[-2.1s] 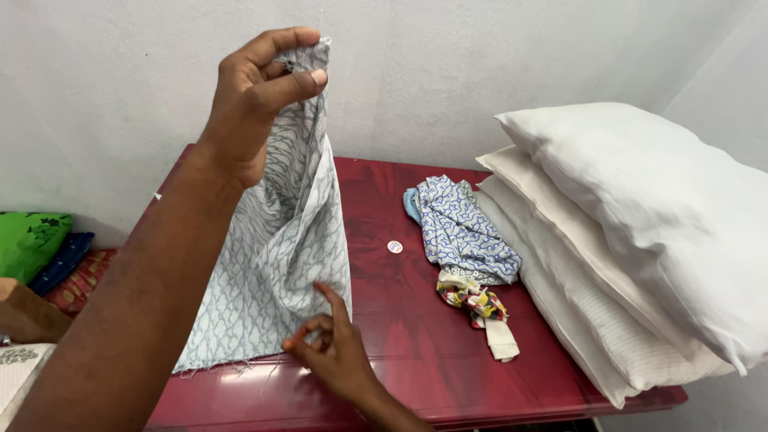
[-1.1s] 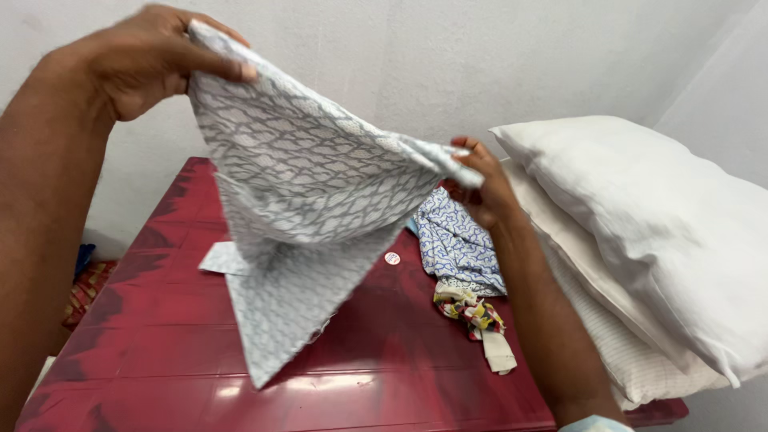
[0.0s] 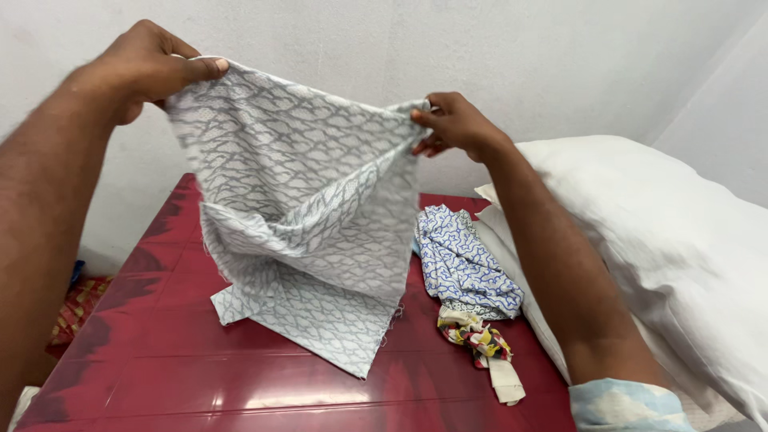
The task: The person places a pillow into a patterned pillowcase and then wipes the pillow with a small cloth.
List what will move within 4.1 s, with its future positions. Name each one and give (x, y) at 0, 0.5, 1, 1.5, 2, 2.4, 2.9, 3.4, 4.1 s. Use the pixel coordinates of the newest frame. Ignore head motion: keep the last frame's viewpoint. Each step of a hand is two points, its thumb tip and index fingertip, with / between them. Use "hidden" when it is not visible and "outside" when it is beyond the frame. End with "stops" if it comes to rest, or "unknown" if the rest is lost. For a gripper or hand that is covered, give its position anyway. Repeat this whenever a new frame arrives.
grey and white patterned pillowcase: (310, 216) (316, 156) (314, 279) (317, 292) (332, 278) (324, 276) (316, 306) (332, 326) (331, 356)
left hand: (226, 72)/(206, 73) (193, 93)/(165, 112) (328, 208)/(332, 217) (306, 228)/(320, 234) (338, 231)/(351, 243) (292, 220)/(304, 219) (277, 316)/(274, 284) (321, 297)/(324, 292) (288, 359)/(328, 323)
right hand: (411, 117)/(416, 124) (442, 17)/(433, 25) (321, 191)/(327, 170) (363, 270)/(362, 240) (327, 309)/(321, 291) (322, 304)/(341, 272) (361, 250)/(355, 245) (327, 275)/(330, 251) (317, 310)/(308, 282)

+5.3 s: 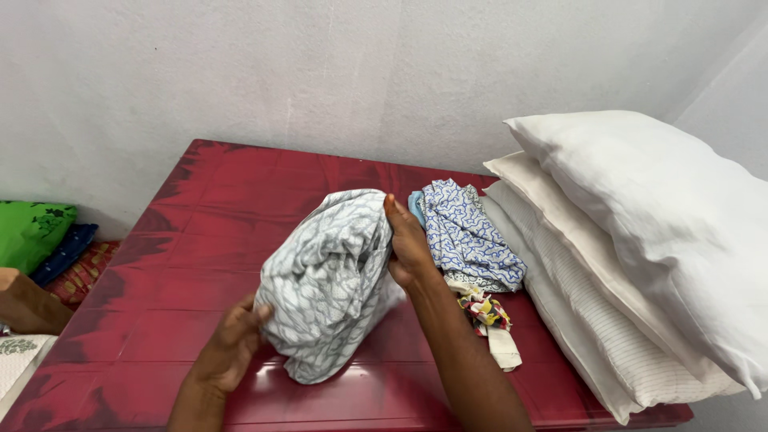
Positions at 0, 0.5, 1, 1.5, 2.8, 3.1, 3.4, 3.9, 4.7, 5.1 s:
grey and white patterned pillowcase: (330, 278) (328, 273) (336, 273) (356, 269) (386, 304) (381, 292) (385, 286) (384, 286) (388, 278) (383, 293)
left hand: (270, 317)/(288, 299) (294, 246)/(309, 235) (316, 218)/(320, 205) (395, 313)/(407, 294) (449, 375)/(424, 341) (407, 331)/(390, 307) (398, 341)/(378, 326) (413, 364)/(396, 337) (378, 316)/(373, 299) (368, 311)/(364, 300)
right hand: (388, 198)/(365, 204) (372, 206)/(377, 228) (352, 274)/(358, 272) (344, 272)/(340, 260) (371, 282)/(367, 278) (373, 276)/(371, 272) (376, 272)/(373, 269) (372, 261)/(370, 261) (369, 255)/(369, 259) (369, 261)/(370, 266)

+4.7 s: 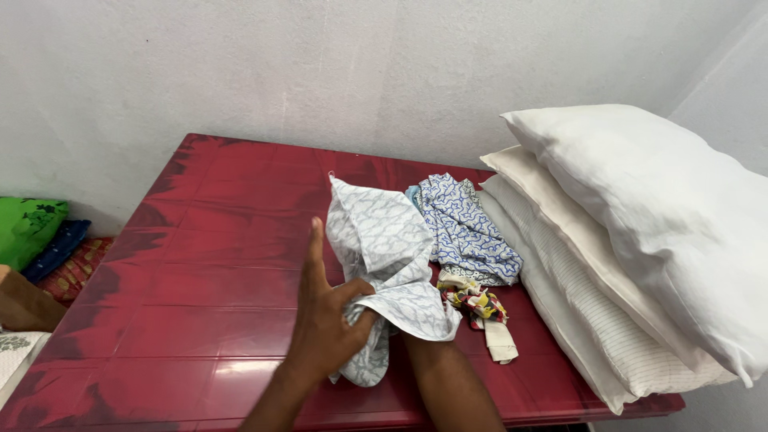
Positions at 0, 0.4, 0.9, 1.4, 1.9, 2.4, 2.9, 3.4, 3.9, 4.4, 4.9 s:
grey and white patterned pillowcase: (384, 270) (379, 284) (348, 297) (340, 275) (334, 296) (303, 287) (280, 294) (298, 295) (292, 301) (298, 323) (299, 326)
left hand: (375, 306)/(369, 290) (364, 302)/(361, 290) (314, 242)/(316, 255) (257, 234)/(251, 248) (322, 251)/(325, 233) (103, 239)/(96, 240) (336, 284)/(350, 274) (314, 268)/(324, 262) (310, 290)/(318, 286) (316, 322)/(319, 322) (318, 319)/(318, 322)
right hand: (365, 248)/(365, 251) (365, 253)/(366, 258) (339, 280)/(345, 287) (436, 210)/(416, 220) (367, 230)/(354, 216) (388, 262)/(380, 252) (358, 253)/(352, 233) (282, 368)/(265, 352) (285, 403)/(274, 380) (360, 259)/(364, 251) (358, 269)/(363, 261)

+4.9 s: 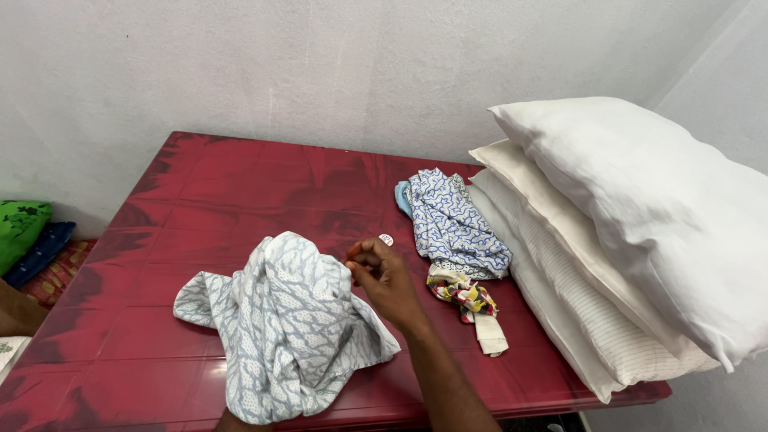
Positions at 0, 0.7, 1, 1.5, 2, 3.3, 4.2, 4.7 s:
grey and white patterned pillowcase: (290, 322) (294, 309) (319, 281) (299, 263) (314, 248) (335, 273) (332, 267) (335, 262)
left hand: (310, 314)/(310, 317) (307, 305)/(300, 312) (236, 363)/(221, 366) (206, 231)/(174, 248) (303, 254)/(283, 197) (343, 226)/(343, 217) (333, 216)/(334, 210) (334, 207)/(336, 199)
right hand: (348, 263)/(353, 255) (389, 216)/(386, 223) (445, 170)/(439, 178) (379, 214)/(382, 194) (357, 196)/(349, 193) (365, 224)/(361, 214) (349, 220)/(352, 212) (357, 219)/(358, 210)

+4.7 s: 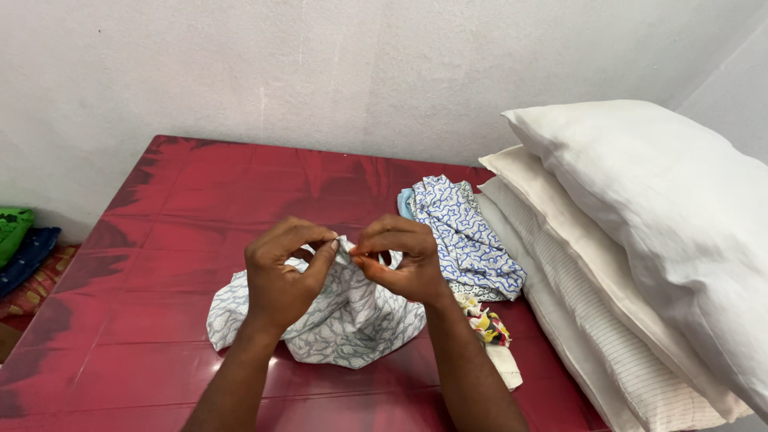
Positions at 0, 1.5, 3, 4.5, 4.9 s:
grey and white patterned pillowcase: (334, 306) (336, 306) (331, 319) (325, 315) (315, 296)
left hand: (332, 241)/(335, 233) (255, 262)/(266, 276) (313, 284)/(314, 272) (286, 274)/(280, 269) (157, 238)/(148, 239)
right hand: (359, 253)/(361, 243) (335, 267)/(331, 247) (327, 284)/(327, 271) (339, 282)/(333, 258) (400, 264)/(387, 238)

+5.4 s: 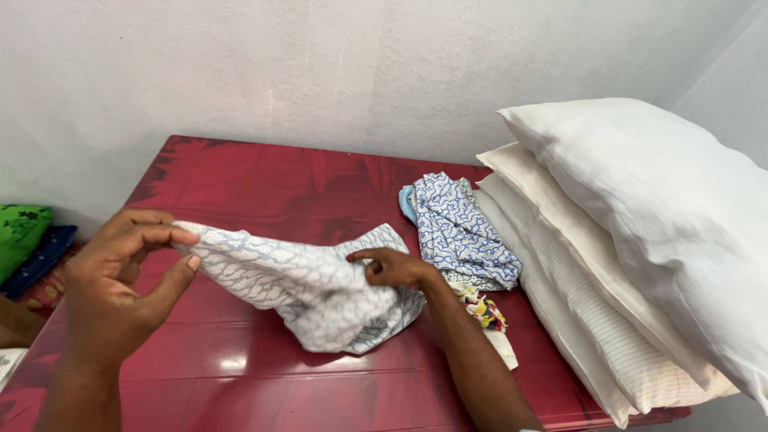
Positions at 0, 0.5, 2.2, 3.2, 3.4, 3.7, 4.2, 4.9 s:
grey and white patterned pillowcase: (322, 286) (312, 299) (316, 137) (323, 254) (322, 264) (314, 209) (349, 189) (337, 193)
left hand: (191, 258)/(187, 239) (174, 257)/(170, 238) (194, 108)/(168, 103) (225, 229)/(226, 193) (256, 279)/(255, 248) (215, 163)/(222, 147) (197, 105)/(207, 96) (207, 118)/(218, 100)
right hand: (366, 281)/(349, 254) (361, 263)/(354, 250) outside/(498, 6) (416, 233)/(414, 209) (403, 272)/(406, 244) (432, 151)/(444, 111) (467, 100)/(458, 69) (444, 113)/(439, 112)

